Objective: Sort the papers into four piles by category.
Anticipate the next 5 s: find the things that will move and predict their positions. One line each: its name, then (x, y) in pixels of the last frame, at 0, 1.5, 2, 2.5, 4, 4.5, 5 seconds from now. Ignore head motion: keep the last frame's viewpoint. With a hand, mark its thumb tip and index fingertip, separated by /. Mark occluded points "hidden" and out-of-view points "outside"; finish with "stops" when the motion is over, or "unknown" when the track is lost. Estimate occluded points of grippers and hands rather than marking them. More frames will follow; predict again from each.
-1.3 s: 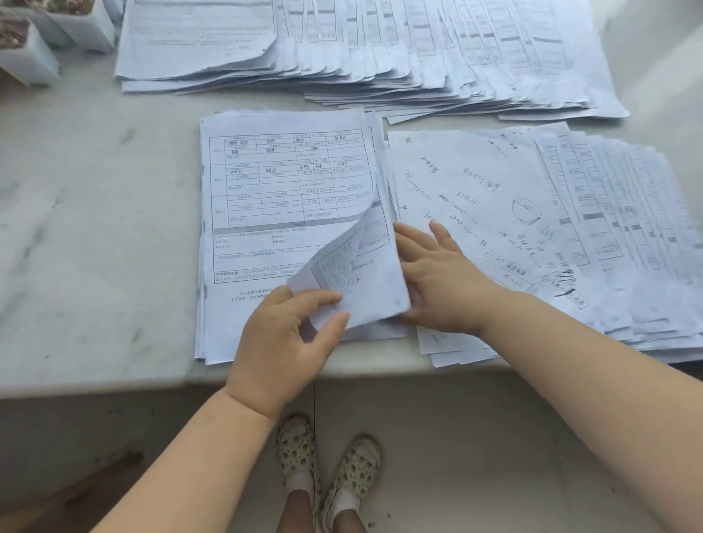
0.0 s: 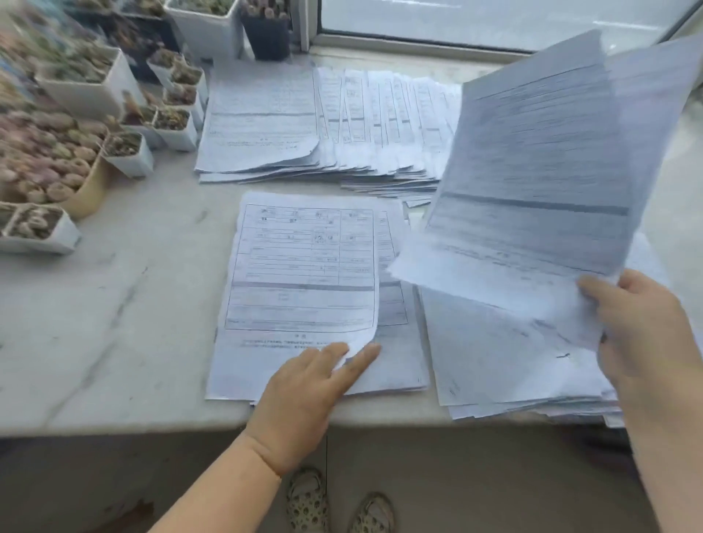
printed forms with filled-in table: (538, 187) hidden hidden (537, 156) (464, 89) (447, 79) (439, 76)
fanned row of printed forms: (341, 126) (341, 126) (341, 126) (341, 126) (341, 126) (415, 104) (418, 107)

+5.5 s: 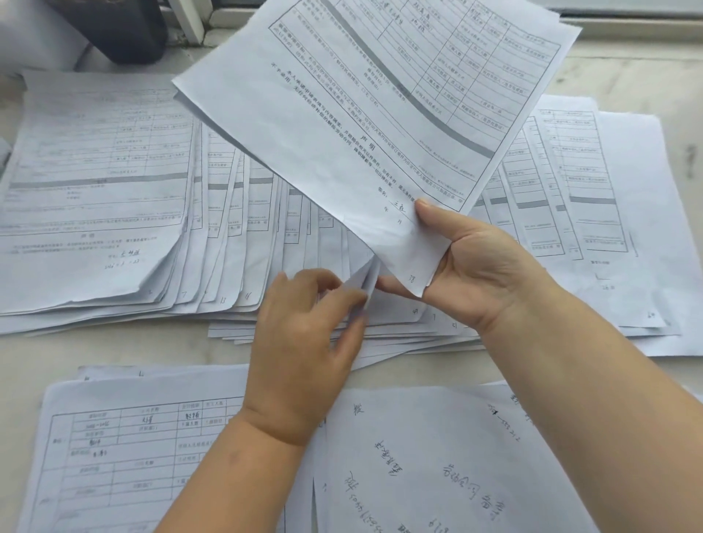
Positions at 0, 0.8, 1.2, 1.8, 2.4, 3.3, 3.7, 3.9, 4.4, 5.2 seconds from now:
printed forms with filled-in table: (387, 110) (391, 114) (394, 120) (439, 97) (364, 258) (383, 285) (377, 272) (390, 282) hidden hidden
fanned row of printed forms: (308, 231) (310, 228) (312, 228) (308, 206) (316, 192) (333, 196) (337, 197) (342, 196) (346, 188) (353, 158)
left hand: (361, 308)/(357, 298) (343, 299)/(360, 293) (349, 293)/(355, 296) (257, 287)/(272, 250) (263, 288)/(287, 245) (325, 278)/(322, 265) (297, 268)/(294, 290) (331, 291)/(337, 279) (310, 310)/(341, 295) outside
right hand: (408, 203)/(395, 191) (410, 208)/(395, 193) (412, 204)/(407, 193) (439, 203)/(432, 190) (370, 252)/(371, 256) (387, 257)/(393, 263) (402, 254)/(389, 265) (404, 259)/(387, 266) (476, 293)/(451, 268) outside

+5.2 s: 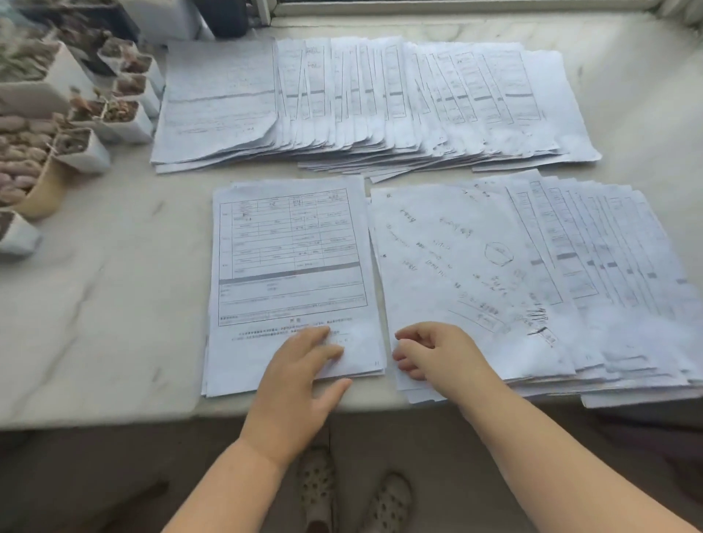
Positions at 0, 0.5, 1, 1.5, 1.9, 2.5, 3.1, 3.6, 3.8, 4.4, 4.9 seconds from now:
printed forms with signature: (291, 280) (291, 280) (294, 280) (295, 280) (296, 281) (296, 277) (299, 283) (305, 275) (315, 223) (493, 48) outside
left hand: (350, 380)/(345, 358) (350, 372)/(344, 349) (347, 368)/(343, 346) (313, 335)/(303, 313) (328, 343)/(330, 349) (320, 334)/(322, 351) (324, 351)/(320, 360) (291, 345)/(301, 335) (218, 283)/(170, 226) (490, 19)/(497, 8) outside
right hand: (401, 346)/(392, 339) (369, 339)/(372, 345) (354, 338)/(356, 341) (349, 333)/(370, 343) (348, 326)/(373, 325) (347, 316)/(359, 335) (355, 326)/(367, 333) (361, 312)/(357, 318) (370, 276)/(357, 278) outside/(676, 86) outside

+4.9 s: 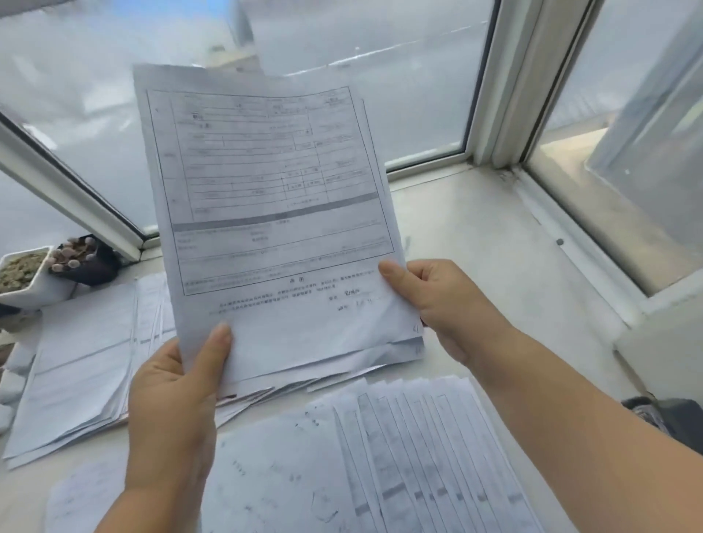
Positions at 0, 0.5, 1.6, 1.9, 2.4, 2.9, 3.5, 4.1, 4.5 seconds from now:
printed forms with signature: (280, 220) (413, 227) (298, 272) (272, 270) (288, 281) (288, 280) (282, 272) (294, 296) (323, 345)
fanned row of printed forms: (121, 357) (121, 357) (251, 325) (244, 326) (240, 326) (241, 328) (242, 324) (188, 315) (247, 322)
left hand: (221, 328)/(232, 320) (284, 364)/(285, 355) (309, 354)/(306, 355) (312, 359)/(304, 369) (300, 360)/(305, 359) (319, 365)/(320, 367) (310, 371)/(294, 341) (184, 368)/(205, 376) (268, 392)/(286, 362)
right hand: (369, 252)/(383, 294) (410, 287)/(405, 286) (323, 310)/(315, 310) (304, 309)/(297, 309) (313, 318)/(305, 317) (314, 316)/(306, 315) (305, 308)/(297, 308) (336, 329)/(325, 325) (317, 334)/(318, 338)

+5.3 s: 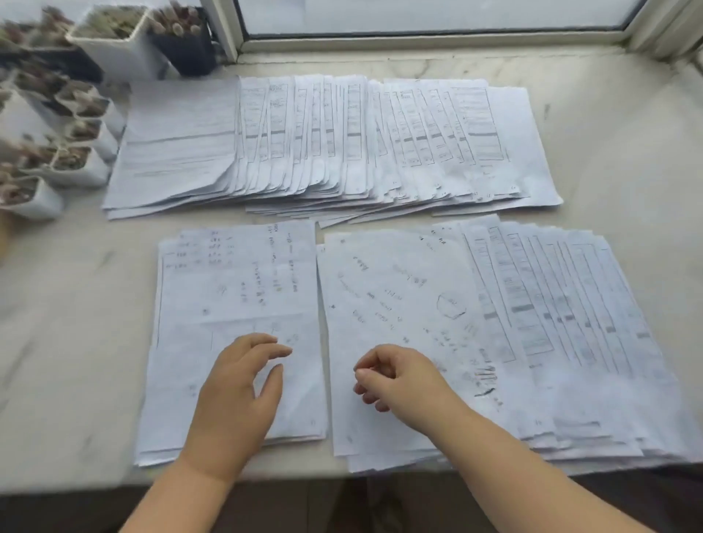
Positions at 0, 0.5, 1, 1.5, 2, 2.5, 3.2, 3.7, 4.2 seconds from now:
creased sheet with handwritten notes: (239, 324) (239, 324) (249, 316) (243, 320) (240, 322) (228, 331) (208, 330) (196, 338) (186, 329)
printed form with gray band: hidden hidden hidden hidden hidden hidden (303, 366) (297, 389) (306, 283)
left hand: (281, 366)/(294, 355) (286, 436)/(286, 409) (247, 393)/(249, 404) (247, 399)/(236, 376) (271, 419)/(253, 425) (245, 403)/(237, 415) (243, 400)/(241, 405) (243, 403)/(242, 406) (225, 441)/(240, 390)
right hand: (359, 372)/(355, 378) (334, 397)/(320, 394) (318, 409)/(309, 393) (313, 411)/(299, 375) (325, 388)/(317, 357) (312, 369)/(310, 374) (275, 385)/(306, 340) (292, 354)/(295, 369) (353, 373)/(355, 373)

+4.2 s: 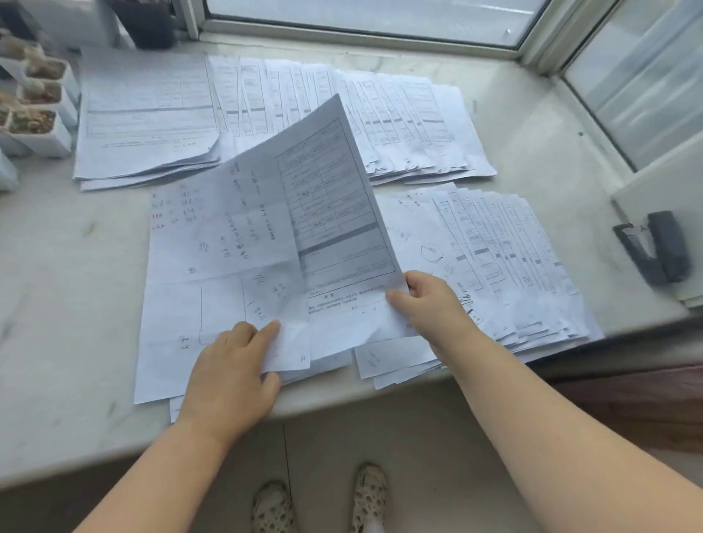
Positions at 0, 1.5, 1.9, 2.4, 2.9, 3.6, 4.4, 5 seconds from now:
creased sheet with handwritten notes: (225, 275) (477, 257) stops
printed form with gray band: (335, 225) (485, 220) (498, 214) (493, 207) (494, 192) (480, 236) (489, 271) (486, 265)
sheets topped by pentagon sketch: (423, 247) (423, 247) (425, 273) (433, 271) (443, 274) (385, 245) (412, 265) (408, 272)
left hand: (269, 376)/(270, 336) (471, 319)/(465, 312) (499, 344)/(474, 318) (465, 319)/(462, 288) (503, 337)/(480, 283) (401, 320)/(387, 317) (435, 322)/(431, 286) (459, 342)/(444, 313)
right hand: (386, 293)/(380, 298) (499, 284)/(487, 273) (516, 279)/(501, 268) (515, 275)/(506, 263) (508, 257)/(504, 247) (541, 290)/(532, 287) (486, 274)/(510, 282) (489, 277)/(500, 287)

